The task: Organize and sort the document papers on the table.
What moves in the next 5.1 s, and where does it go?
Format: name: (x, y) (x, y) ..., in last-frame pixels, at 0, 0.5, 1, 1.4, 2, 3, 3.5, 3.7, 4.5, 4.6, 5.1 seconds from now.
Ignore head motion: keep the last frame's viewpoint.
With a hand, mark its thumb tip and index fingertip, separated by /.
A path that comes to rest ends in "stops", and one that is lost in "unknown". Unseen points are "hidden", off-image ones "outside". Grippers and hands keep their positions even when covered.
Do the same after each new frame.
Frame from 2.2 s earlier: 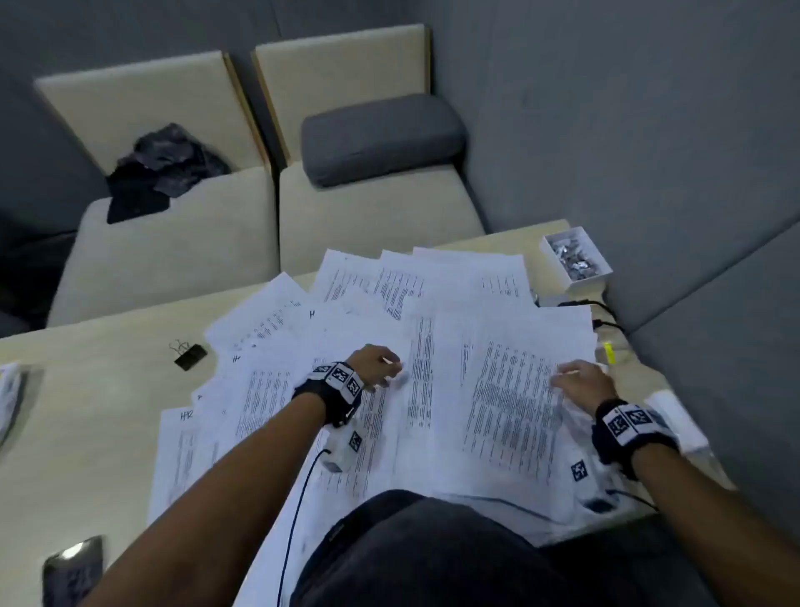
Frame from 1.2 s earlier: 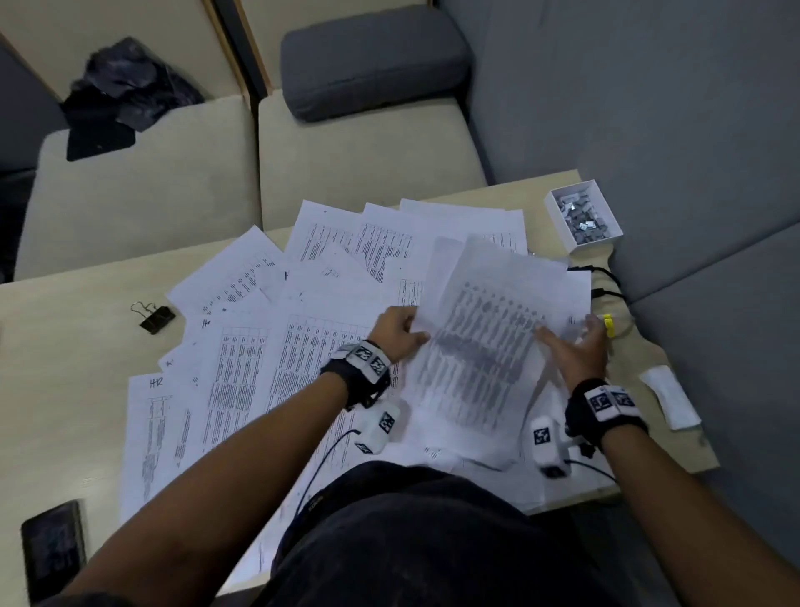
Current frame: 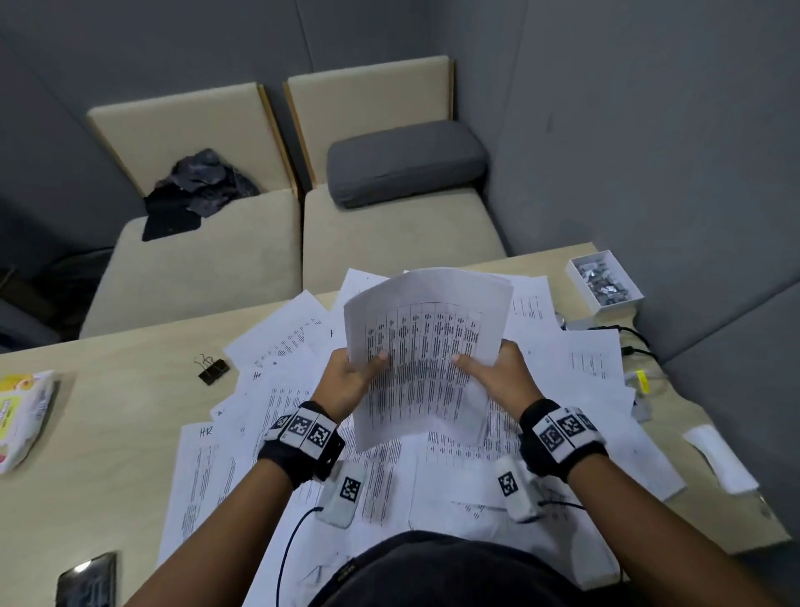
stack of printed papers: (422, 359) (448, 341) (457, 369) (454, 368) (443, 352) (365, 417) (379, 421) (376, 423) (394, 416) (390, 413) (397, 410)
printed table sheet: hidden hidden hidden hidden hidden (470, 408) (499, 274) (476, 306) hidden hidden hidden
sheet with blank back: hidden hidden hidden hidden hidden hidden (472, 432) (472, 432) (481, 400) (492, 395) (502, 374)
left hand: (386, 352)/(389, 353) (372, 327)/(373, 348) (376, 340)/(366, 349) (394, 330)/(387, 341) (405, 337)/(403, 325) (318, 408)/(323, 414) (340, 413)/(339, 417) (347, 411)/(342, 415) (352, 428)/(354, 422) (349, 418)/(349, 418) (355, 400)/(355, 411)
right hand: (452, 354)/(459, 344) (496, 306)/(503, 291) (532, 339)/(529, 326) (499, 342)/(504, 335) (462, 330)/(472, 305) (508, 405)/(537, 392) (522, 286)/(521, 280) (506, 317)/(510, 312) (499, 384)/(514, 358) (523, 397)/(542, 361) (559, 352)/(564, 351)

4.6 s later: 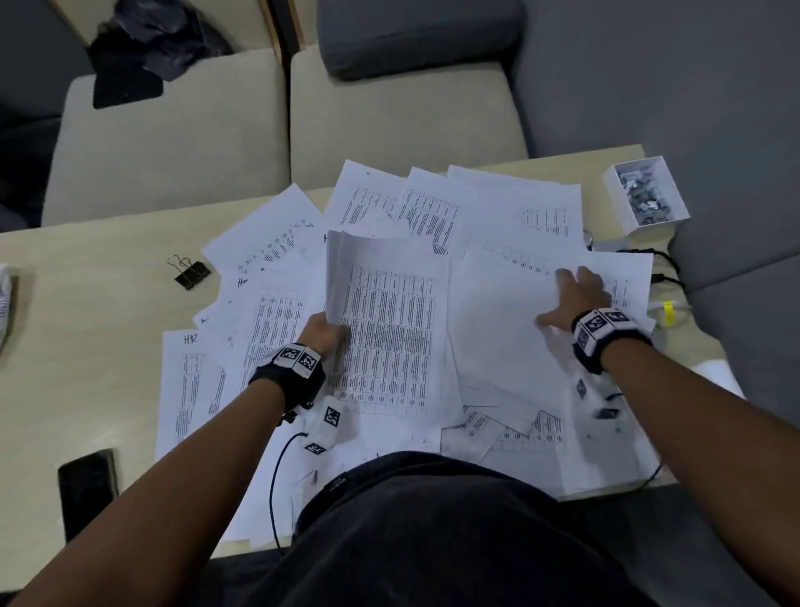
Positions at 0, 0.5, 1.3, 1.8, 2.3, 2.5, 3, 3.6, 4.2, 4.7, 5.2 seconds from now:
stack of printed papers: (390, 332) (397, 328) (392, 327) (360, 339) (372, 345) (387, 338) (412, 327) (444, 204) (421, 252) (409, 243) (447, 201)
sheet with blank back: (510, 325) (529, 306) hidden hidden hidden hidden hidden hidden hidden hidden hidden
sheet marked HR with blank back: hidden hidden hidden (454, 323) (527, 203) (457, 197) (428, 325) hidden hidden hidden hidden
left hand: (345, 335)/(345, 334) (352, 316)/(352, 327) (350, 341)/(341, 336) (312, 338)/(306, 334) (322, 344)/(316, 339) (343, 332)/(332, 330) (376, 338)/(358, 337) (383, 246)/(375, 220) (385, 273)/(377, 247) (371, 228)/(362, 246) (305, 210)/(289, 196)
right hand: (534, 322)/(560, 285) (584, 278)/(589, 276) (376, 385)/(370, 360) (456, 307)/(483, 310) (579, 181)/(592, 173) (477, 277)/(479, 274) (409, 418)/(403, 407) (479, 217)/(512, 202) (449, 278)/(461, 249) (453, 180)/(464, 61) (534, 165)/(556, 122)

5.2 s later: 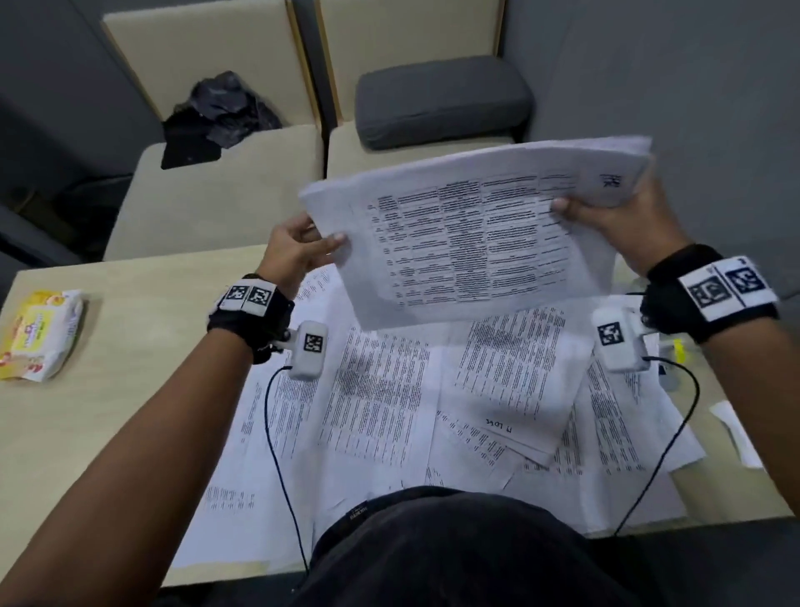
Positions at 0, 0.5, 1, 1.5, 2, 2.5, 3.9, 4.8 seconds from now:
stack of printed papers: (472, 235) (438, 316) (443, 313) (404, 332) (394, 366) (394, 369) (426, 351) (438, 278)
printed sheets marked IT LOGS: (510, 357) (510, 357) (510, 357) (510, 357) (531, 327) (518, 325) (437, 331) hidden
left hand: (354, 241)/(339, 231) (377, 316)/(369, 297) (399, 275)/(405, 248) (374, 320)/(358, 323) (366, 363)/(347, 365) (366, 365)/(346, 369) (402, 365)/(381, 367) (399, 285)/(392, 255)
right hand: (545, 205)/(561, 175) (500, 330)/(522, 307) (510, 283)/(514, 274) (567, 332)/(570, 322) (545, 348)/(572, 333) (529, 357)/(544, 317) (468, 371)/(472, 342) (466, 291)/(485, 272)

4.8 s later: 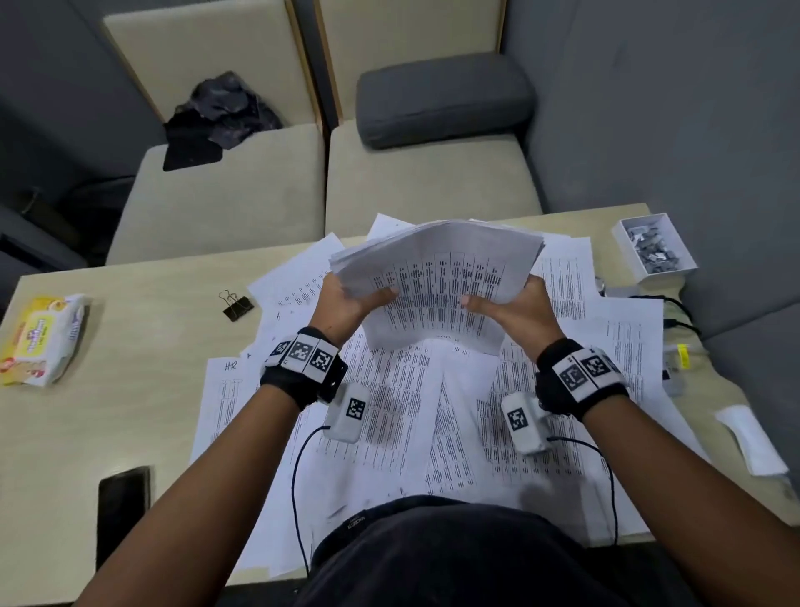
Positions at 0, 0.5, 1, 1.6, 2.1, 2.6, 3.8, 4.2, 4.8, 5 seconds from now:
stack of printed papers: (435, 285) (444, 278) (450, 268) (443, 301) (444, 301) (396, 365) (376, 356) (386, 378) (372, 382) (363, 377)
left hand: (396, 293)/(388, 262) (398, 270)/(384, 280) (375, 242)/(366, 227) (378, 305)/(370, 290) (419, 294)/(408, 279) (364, 353)/(348, 367) (353, 368)/(341, 362) (359, 378)/(344, 396) (347, 386)/(338, 385) (330, 381)/(327, 374)
right hand: (463, 299)/(483, 279) (477, 264)/(505, 226) (520, 240)/(530, 224) (504, 312)/(520, 301) (503, 270)/(508, 274) (551, 359)/(566, 344) (475, 391)/(478, 380) (453, 383)/(460, 373) (429, 379)/(439, 379) (445, 375)/(456, 383)

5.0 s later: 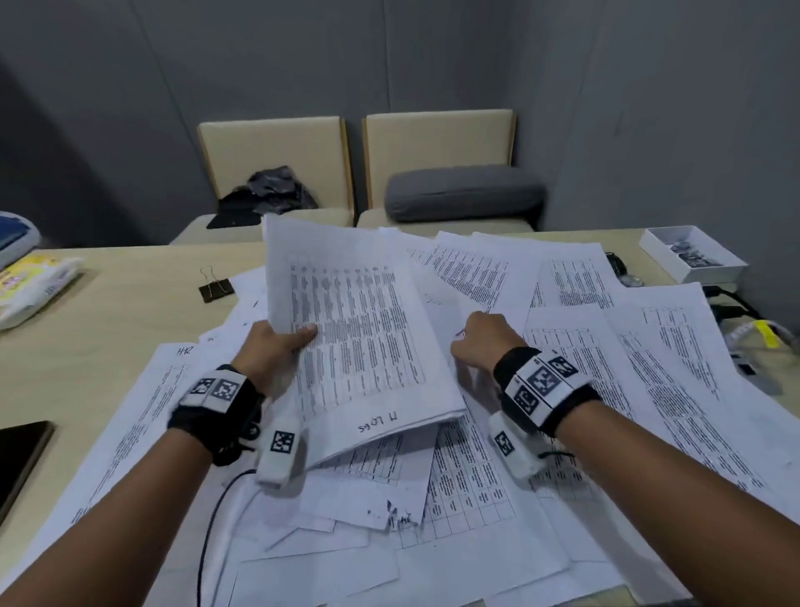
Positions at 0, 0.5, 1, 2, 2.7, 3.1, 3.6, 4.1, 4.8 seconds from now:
stack of printed papers: (356, 335) (324, 338) (352, 370) (385, 369) (494, 305) (478, 249) (454, 246) (451, 246) (344, 350)
printed table sheet: (388, 469) (422, 373) (461, 389) (560, 257) hidden hidden hidden hidden hidden
printed table sheet: hidden hidden hidden hidden hidden (445, 434) (445, 434) (445, 434) (455, 394)
left hand: (316, 326)/(313, 326) (283, 328)/(267, 339) (314, 356)/(311, 359) (349, 354)/(349, 350) (466, 271)/(449, 266) (436, 277)/(429, 243) (413, 267)/(409, 242) (400, 271)/(404, 258) (298, 349)/(289, 362)
right hand: (458, 343)/(471, 347) (444, 342)/(477, 300) (509, 343)/(536, 321) (576, 243)/(622, 185) (550, 275)/(578, 260) (508, 269)/(529, 255) (508, 263)/(538, 210) (489, 296)/(506, 267) (453, 344)/(474, 317)

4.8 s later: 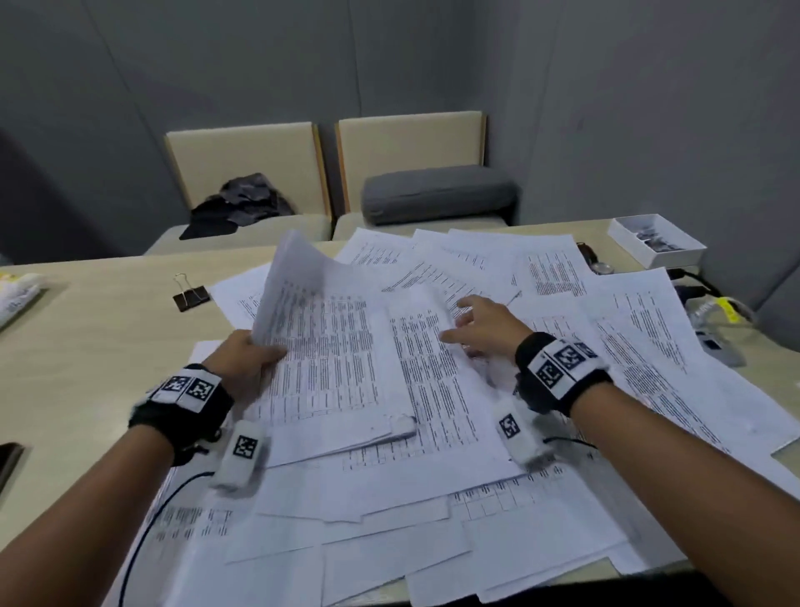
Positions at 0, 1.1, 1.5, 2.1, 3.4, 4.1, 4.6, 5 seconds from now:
stack of printed papers: (328, 350) (420, 337) (417, 337) (336, 362) (393, 365) (383, 360) (396, 358) (445, 333)
printed table sheet: (438, 382) (419, 332) hidden hidden hidden hidden hidden hidden
printed table sheets marked HR: (512, 501) (512, 501) (512, 501) (512, 501) (512, 501) (554, 407) (626, 206) (444, 334)
left hand: (280, 352)/(271, 365) (364, 303)/(374, 315) (376, 322)/(371, 318) (286, 360)/(290, 353) (349, 357)/(349, 349) (346, 351)/(342, 340) (351, 348)/(355, 333) (360, 310)/(378, 301)
right hand: (435, 337)/(455, 310) (461, 307)/(474, 291) (449, 282)/(480, 251) (460, 321)/(476, 319) (569, 340)/(618, 316) (570, 353)/(562, 334) (703, 122)/(714, 82) (505, 296)/(525, 266)

